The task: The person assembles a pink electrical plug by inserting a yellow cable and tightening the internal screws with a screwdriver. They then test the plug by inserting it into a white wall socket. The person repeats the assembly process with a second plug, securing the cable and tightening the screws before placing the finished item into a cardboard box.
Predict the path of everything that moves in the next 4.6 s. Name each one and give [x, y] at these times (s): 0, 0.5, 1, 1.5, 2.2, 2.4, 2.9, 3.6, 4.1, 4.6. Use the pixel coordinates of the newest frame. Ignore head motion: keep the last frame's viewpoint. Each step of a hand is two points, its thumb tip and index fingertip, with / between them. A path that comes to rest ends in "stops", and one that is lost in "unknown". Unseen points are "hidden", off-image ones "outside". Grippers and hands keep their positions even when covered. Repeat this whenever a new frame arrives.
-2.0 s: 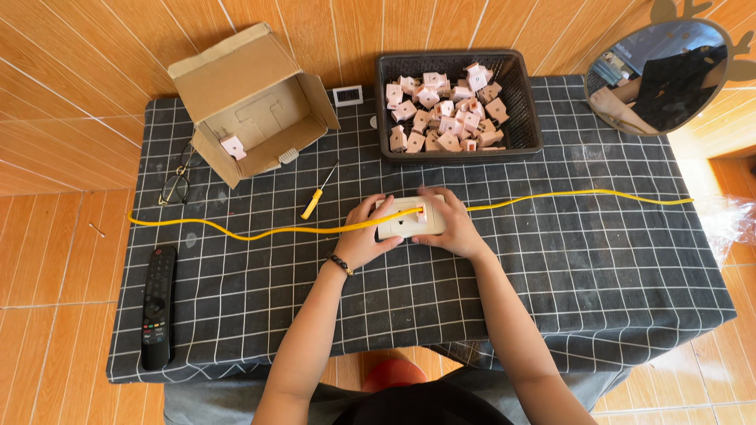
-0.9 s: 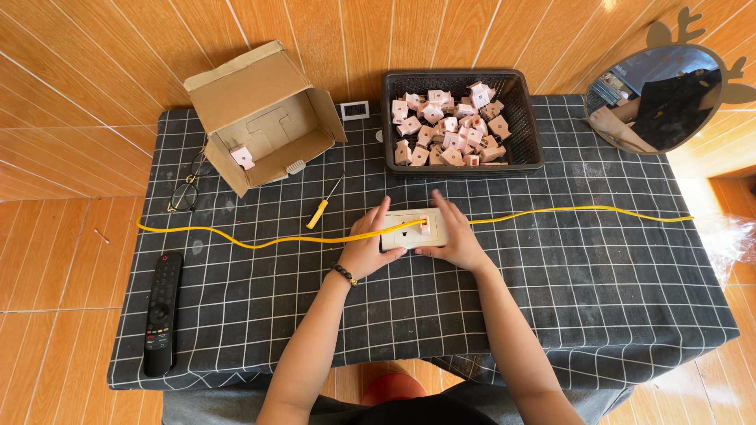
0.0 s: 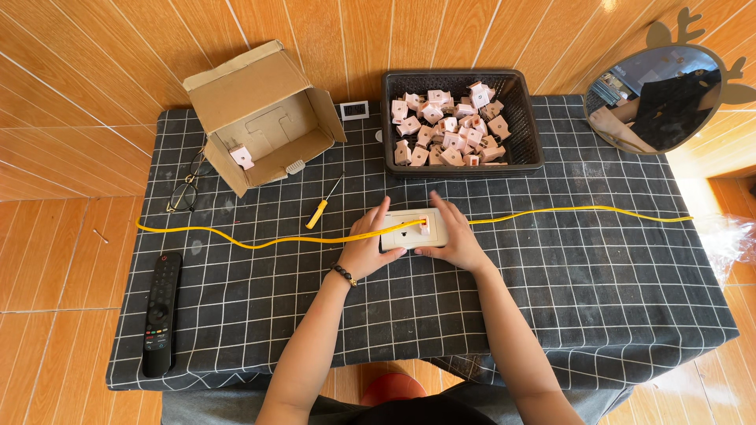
long yellow cable: [283, 238] [283, 238] [283, 238] [283, 238] [283, 238] [283, 238] [283, 238] [283, 238] [283, 238] [255, 263]
pink plug body: [425, 224] [425, 224] [425, 224] [425, 224] [425, 224] [425, 224] [425, 224] [425, 224] [425, 224] [395, 233]
left hand: [404, 250]/[390, 197] [403, 250]/[388, 196] [403, 250]/[389, 196] [404, 251]/[395, 202] [404, 252]/[398, 204] [403, 249]/[388, 196] [403, 249]/[389, 196] [403, 251]/[393, 200] [410, 250]/[402, 207] [390, 233]/[394, 224]
right hand: [416, 256]/[430, 193] [416, 255]/[432, 191] [415, 255]/[429, 193] [416, 255]/[425, 199] [415, 256]/[420, 203] [415, 254]/[431, 192] [415, 255]/[425, 196] [416, 256]/[425, 198] [414, 257]/[422, 207] [419, 256]/[427, 210]

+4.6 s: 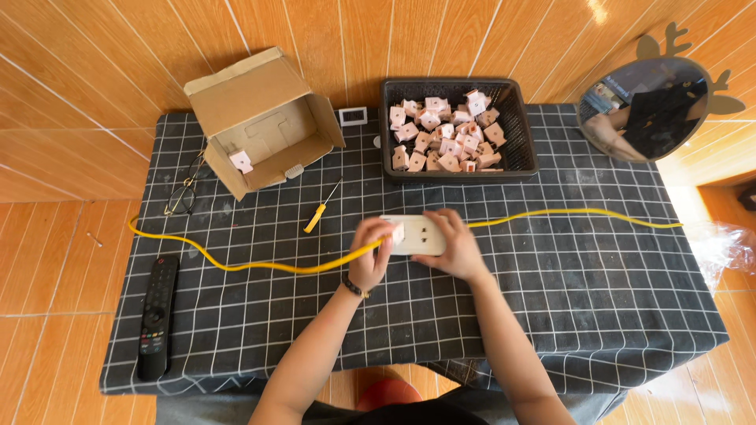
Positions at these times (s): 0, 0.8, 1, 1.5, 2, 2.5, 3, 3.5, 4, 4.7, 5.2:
white wall socket: [415, 235] [574, 242] stops
long yellow cable: [254, 264] [258, 241] [262, 233] [278, 226] [274, 226] [279, 228] stops
yellow-handled screwdriver: [321, 208] [321, 208] [321, 208] [321, 208] [324, 204] [377, 225] [381, 225] [376, 222] stops
pink plug body: [393, 235] [394, 209] [402, 202] [429, 204] [432, 210] [431, 214] [428, 216] stops
left hand: [388, 235]/[393, 227] [379, 221]/[385, 209] [376, 223]/[390, 208] [401, 224]/[420, 221] [329, 213]/[325, 192] [379, 229]/[378, 220] [382, 229]/[383, 223] [369, 223]/[377, 220] [367, 218]/[372, 224] [368, 224]/[372, 215] [364, 216]/[371, 221]
right hand: [417, 259]/[425, 213] [555, 245]/[621, 250] [515, 235]/[538, 230] [430, 205]/[422, 202] [446, 203]/[428, 190] [444, 204]/[423, 189] [439, 211]/[423, 196] [424, 221]/[427, 202] [421, 219]/[425, 201] [416, 221]/[421, 204] [415, 219]/[420, 202]

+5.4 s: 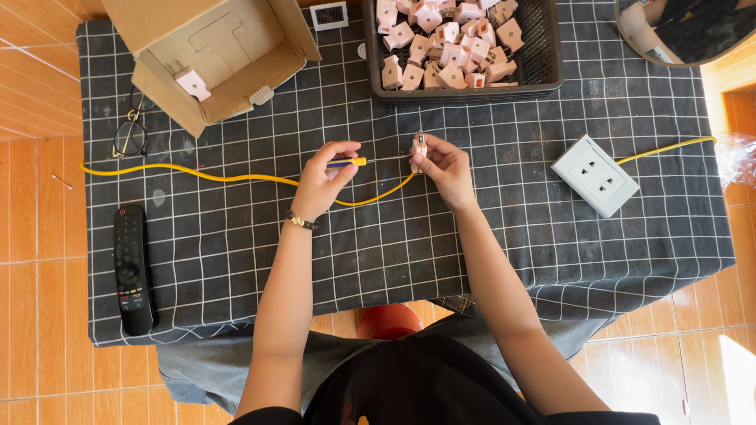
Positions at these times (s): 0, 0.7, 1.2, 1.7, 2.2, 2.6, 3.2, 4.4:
yellow-handled screwdriver: [360, 162] [361, 164] [364, 161] [363, 165] [367, 164] [369, 169] [381, 193] [374, 192]
pink plug body: [418, 152] [420, 153] [423, 149] [420, 150] [432, 149] [438, 149] [446, 142] [468, 143]
pink plug cover half: hidden hidden hidden hidden hidden [422, 147] [410, 149] [466, 127]
metal plug prong: hidden hidden hidden hidden hidden hidden [424, 134] [407, 124]
metal plug prong: hidden hidden hidden hidden hidden hidden [429, 127] [409, 117]
left hand: [357, 164]/[359, 145] [356, 164]/[361, 146] [358, 159]/[364, 151] [362, 162]/[364, 149] [369, 171]/[370, 149] [366, 168]/[373, 161] [381, 192]/[383, 183] [377, 183]/[376, 174]
right hand: [409, 154]/[414, 132] [407, 152]/[411, 132] [411, 149]/[415, 129] [408, 152]/[413, 132] [415, 147]/[421, 132] [426, 137]/[430, 135] [442, 135]/[438, 120] [441, 157]/[475, 111]

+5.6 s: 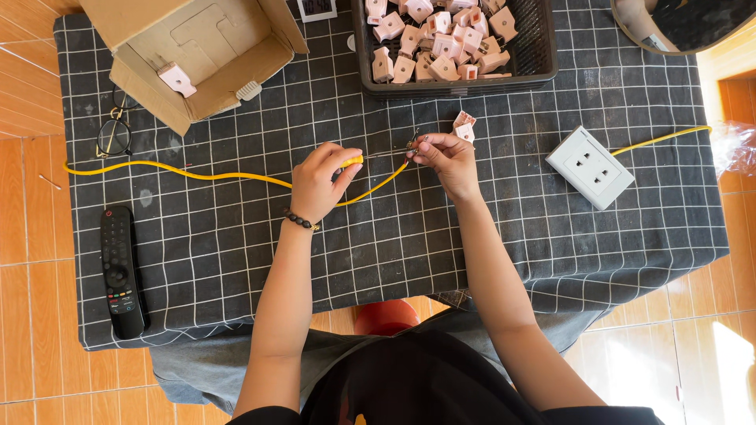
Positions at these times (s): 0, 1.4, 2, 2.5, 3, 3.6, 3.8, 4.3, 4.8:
yellow-handled screwdriver: [358, 159] [359, 170] [370, 182] [374, 185] [373, 184] [378, 190] [377, 191] [359, 166] [358, 165]
metal plug prong: [413, 142] [416, 154] [417, 147] [411, 146] [407, 149] [389, 163] stops
metal plug prong: hidden hidden hidden [412, 132] [411, 132] [418, 142] [417, 151] stops
left hand: [358, 164]/[360, 153] [358, 165]/[365, 159] [379, 190]/[373, 177] [373, 190]/[376, 180] [372, 187]/[376, 178] [372, 193]/[378, 183] [374, 195]/[379, 185] [361, 171]/[363, 162] [362, 169]/[362, 160]
right hand: [420, 141]/[417, 136] [416, 146]/[415, 142] [423, 139]/[424, 138] [416, 142]/[418, 140] [410, 154]/[413, 148] [430, 136]/[424, 129] [423, 141]/[416, 134] [424, 142]/[417, 142] [418, 147]/[416, 146]

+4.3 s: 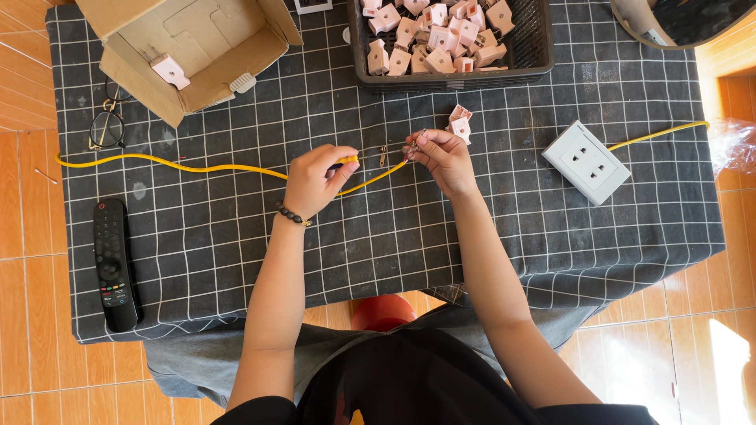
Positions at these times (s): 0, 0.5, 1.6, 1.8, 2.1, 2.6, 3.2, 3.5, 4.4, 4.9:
yellow-handled screwdriver: [353, 158] [352, 158] [352, 160] [343, 155] [378, 184] [377, 185] [372, 178] [380, 193] [372, 176] [366, 170]
metal plug prong: [412, 145] [412, 148] [411, 151] [412, 148] [412, 149] [416, 157] [420, 165] [416, 154] [388, 169] [383, 166]
left hand: [355, 163]/[357, 155] [356, 162]/[356, 153] [344, 149]/[350, 155] [335, 143]/[343, 151] [376, 188]/[377, 177] [372, 187]/[376, 180] [368, 181]/[371, 171] [379, 194]/[380, 186] [372, 172]/[381, 167] [368, 166]/[373, 166]
right hand: [419, 135]/[412, 134] [412, 140]/[410, 139] [407, 142]/[406, 141] [411, 139]/[409, 138] [413, 139]/[410, 139] [416, 143]/[414, 151] [416, 151]/[418, 161] [417, 142]/[415, 147] [385, 169]/[378, 172] [437, 129]/[442, 121]

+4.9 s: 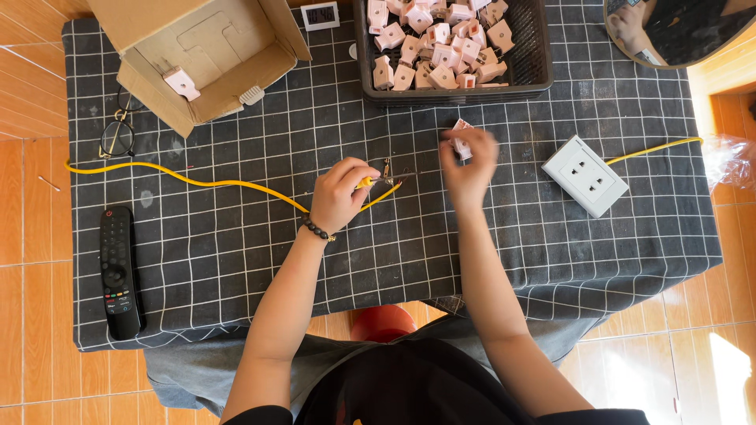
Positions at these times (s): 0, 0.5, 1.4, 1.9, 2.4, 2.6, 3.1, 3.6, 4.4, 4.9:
yellow-handled screwdriver: [370, 181] [368, 179] [370, 181] [362, 174] [350, 157] [365, 165] [373, 173] [373, 174] [374, 170] [374, 166]
pink plug body: [462, 149] [456, 130] [390, 184] [393, 179] [412, 154] [421, 149] stops
metal plug prong: [387, 178] [387, 178] [381, 172] [378, 168] [407, 143] [416, 138] stops
left hand: [371, 176]/[376, 176] [368, 175]/[372, 174] [370, 177]/[376, 176] [366, 172]/[372, 161] [352, 162]/[348, 147] [365, 170]/[370, 155] [373, 178]/[373, 167] [375, 176]/[373, 171] [362, 169]/[360, 157] [371, 171]/[373, 155]
right hand: [439, 141]/[444, 134] [460, 134]/[466, 117] [384, 185]/[379, 170] [386, 177]/[380, 168] [407, 154]/[408, 139] [416, 147]/[420, 133] [418, 148]/[423, 132] stops

